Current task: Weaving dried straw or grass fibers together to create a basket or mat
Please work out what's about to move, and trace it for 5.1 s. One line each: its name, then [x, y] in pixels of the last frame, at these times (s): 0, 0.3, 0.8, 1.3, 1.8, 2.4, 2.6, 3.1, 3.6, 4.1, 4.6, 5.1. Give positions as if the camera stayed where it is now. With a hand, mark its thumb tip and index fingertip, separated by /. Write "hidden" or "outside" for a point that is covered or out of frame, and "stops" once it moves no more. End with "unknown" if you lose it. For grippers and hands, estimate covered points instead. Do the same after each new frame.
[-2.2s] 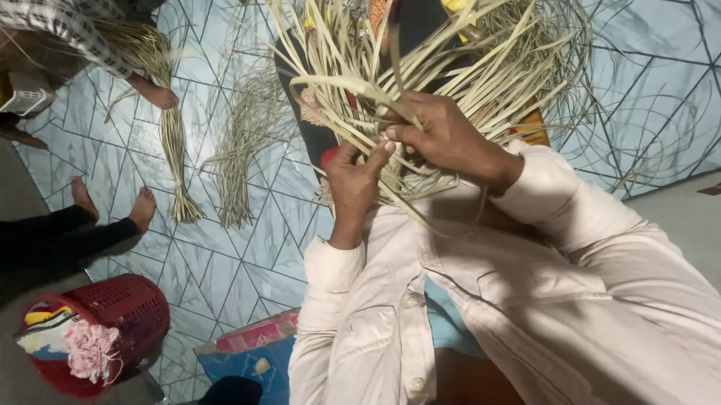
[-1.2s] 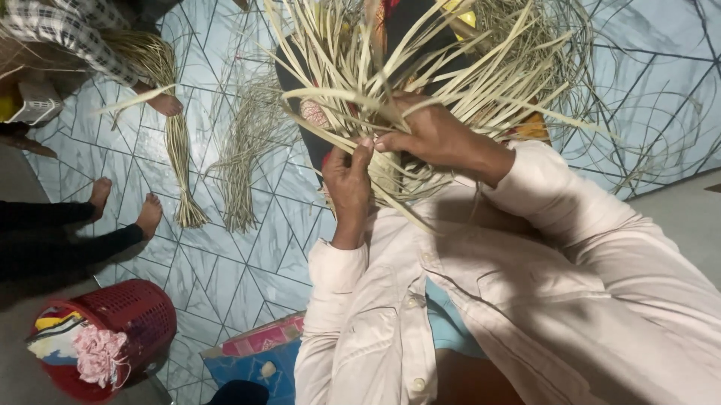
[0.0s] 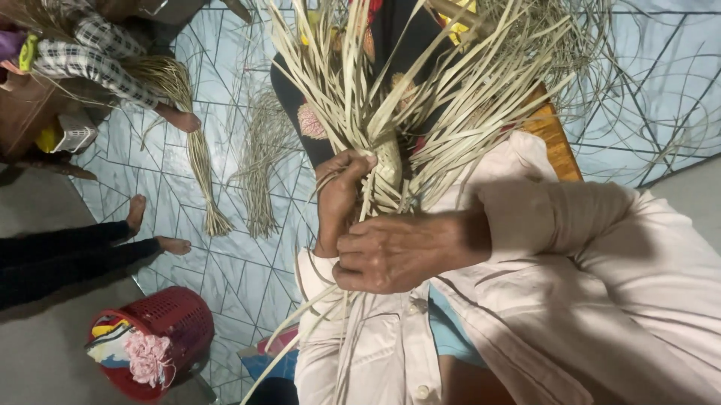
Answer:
partly woven straw piece with loose strands: [383, 152] [386, 155] [372, 160] [359, 163] [379, 148] [380, 155] [385, 152] [372, 146] [376, 146] [375, 137] [372, 137] [368, 157]
left hand: [373, 160]/[370, 168] [386, 175]/[375, 177] [363, 181]/[348, 152] [335, 176]/[331, 168] [375, 154]/[375, 148] [354, 125]/[358, 141] [283, 90]/[299, 101] [345, 172]/[361, 184] [337, 212]/[347, 208] [317, 265]/[325, 254] [352, 153]/[349, 146] [356, 200]/[351, 197]
right hand: [345, 276]/[346, 270] [343, 278]/[334, 273] [403, 172]/[382, 161] [457, 154]/[434, 128] [605, 76]/[635, 7] [392, 180]/[398, 157] [394, 180]/[407, 166] [392, 198]/[400, 185] [405, 206]/[420, 201] [426, 173]/[430, 168] [421, 201]/[424, 194] [392, 190]/[406, 178]

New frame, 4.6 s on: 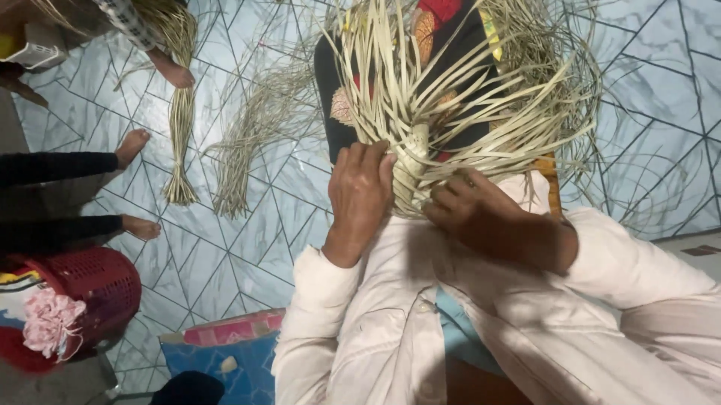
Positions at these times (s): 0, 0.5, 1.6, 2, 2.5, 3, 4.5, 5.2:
partly woven straw piece with loose strands: [411, 144] [400, 161] [410, 164] [407, 158] [412, 155] [411, 154] [407, 156] [401, 155]
left hand: [393, 152]/[388, 146] [381, 197]/[375, 194] [399, 188]/[396, 187] [390, 184]/[386, 183] [389, 191]/[387, 172] [384, 192]/[377, 188] [390, 181]/[385, 177] [381, 194]/[381, 190]
right hand: [436, 216]/[440, 211] [414, 198]/[425, 192] [423, 174]/[433, 158] [423, 171]/[428, 164] [399, 185]/[393, 181] [407, 179]/[401, 182] [423, 198]/[417, 184] [410, 167]/[425, 161]

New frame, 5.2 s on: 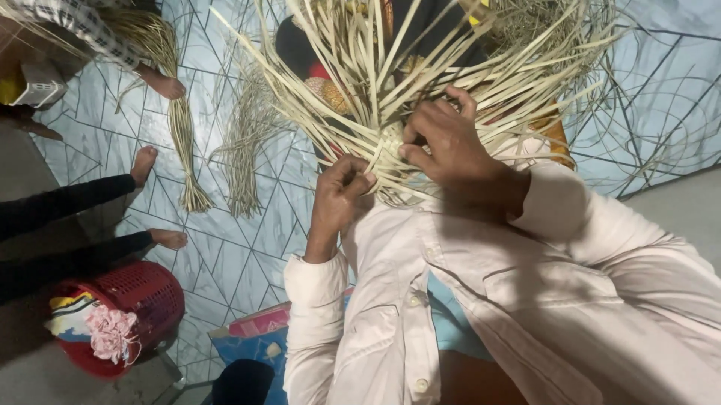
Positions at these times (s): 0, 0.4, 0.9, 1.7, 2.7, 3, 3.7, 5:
partly woven straw piece with loose strands: [386, 137] [391, 137] [387, 131] [385, 110] stops
left hand: [372, 181]/[371, 177] [374, 162]/[372, 163] [371, 155]/[368, 153] [376, 145]/[374, 133] [372, 131]/[369, 142] [372, 151]/[368, 146] [368, 155]/[366, 150] [364, 139]/[356, 138]
right hand: [397, 149]/[412, 139] [402, 147]/[418, 145] [396, 177]/[410, 148] [396, 134]/[407, 148] [394, 135]/[391, 140] [395, 137]/[397, 147] [388, 152]/[392, 156] [390, 142]/[396, 150]

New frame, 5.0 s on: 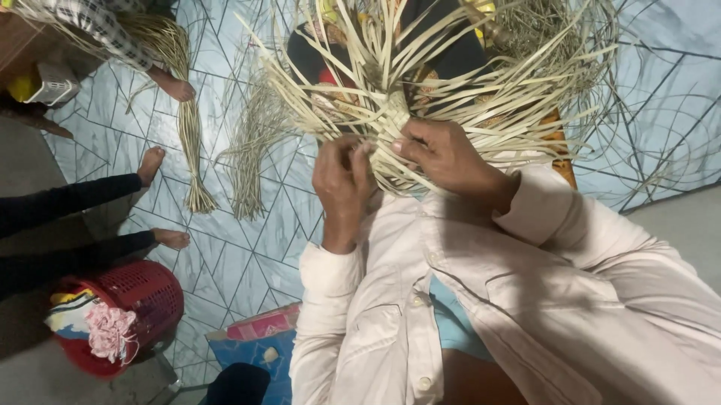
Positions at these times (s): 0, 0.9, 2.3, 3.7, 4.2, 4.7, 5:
partly woven straw piece with loose strands: [391, 116] [393, 148] [370, 126] [397, 139] stops
left hand: [371, 141]/[363, 140] [333, 120]/[324, 121] [360, 150]/[354, 155] [381, 165]/[377, 165] [372, 163]/[377, 159] stops
right hand: [396, 145]/[402, 153] [392, 213]/[412, 203] [382, 183]/[385, 180] [410, 155]/[411, 140] [414, 157]/[413, 133] [420, 159]/[417, 132] [417, 152]/[414, 120]

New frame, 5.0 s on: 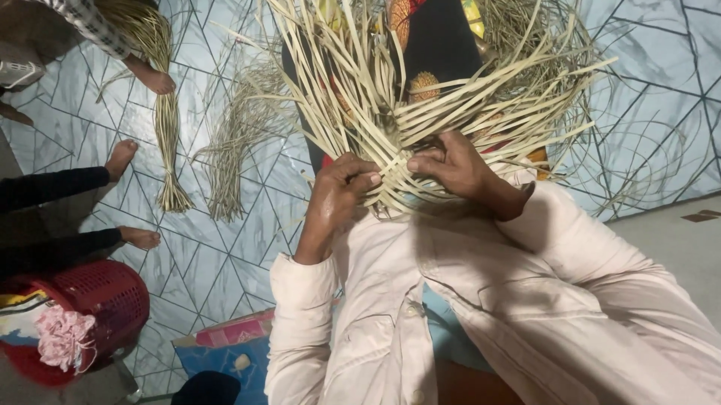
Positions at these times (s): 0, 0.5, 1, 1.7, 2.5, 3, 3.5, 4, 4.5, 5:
partly woven straw piece with loose strands: [395, 155] [402, 150] [410, 149] [402, 149] [398, 150] [395, 151] [384, 153] [400, 157] stops
left hand: [375, 173]/[378, 170] [382, 170]/[384, 162] [407, 174]/[406, 169] [389, 170]/[392, 168] [389, 180]/[390, 172] [381, 181]/[384, 174] [361, 179]/[368, 173] [382, 167]/[386, 164] [390, 176]/[393, 175] [394, 176]/[394, 174]
right hand: [413, 169]/[411, 137] [422, 150]/[433, 156] [401, 184]/[434, 183] [402, 178]/[426, 176] [401, 159]/[401, 151] [364, 148]/[371, 150] [384, 195]/[394, 192] [455, 214]/[432, 221] [415, 182]/[424, 180] [418, 187]/[435, 194]

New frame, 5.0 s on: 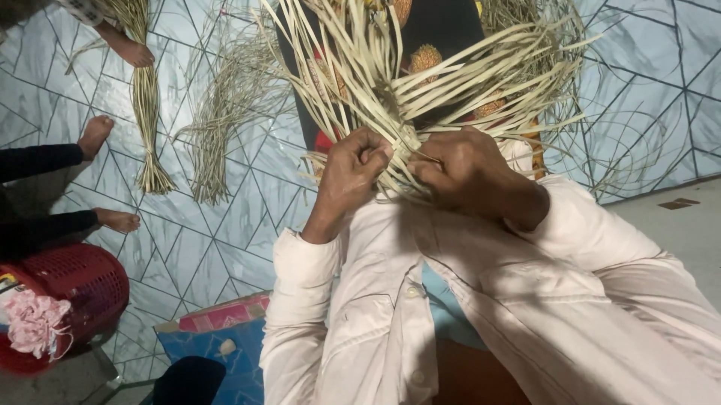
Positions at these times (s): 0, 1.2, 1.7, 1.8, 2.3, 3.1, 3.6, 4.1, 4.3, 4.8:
partly woven straw piece with loose strands: [401, 135] [403, 128] [397, 129] [399, 134] [402, 139] [405, 139] [400, 134] [402, 136] [393, 134] [385, 137]
left hand: [390, 156]/[390, 154] [397, 149]/[390, 150] [384, 141]/[387, 141] [387, 150]/[385, 148] [403, 147]/[401, 139] [402, 147]/[390, 160] [396, 147]/[385, 154] [401, 149]/[392, 154] [392, 142]/[393, 138] [379, 134]/[375, 134]
right hand: [415, 167]/[431, 175] [408, 139]/[415, 130] [401, 173]/[416, 171] [407, 176]/[418, 178] [416, 167]/[429, 159] [406, 109]/[411, 130] [413, 139]/[419, 136] [394, 117]/[400, 117] [408, 157]/[410, 143] [511, 137]/[509, 136]

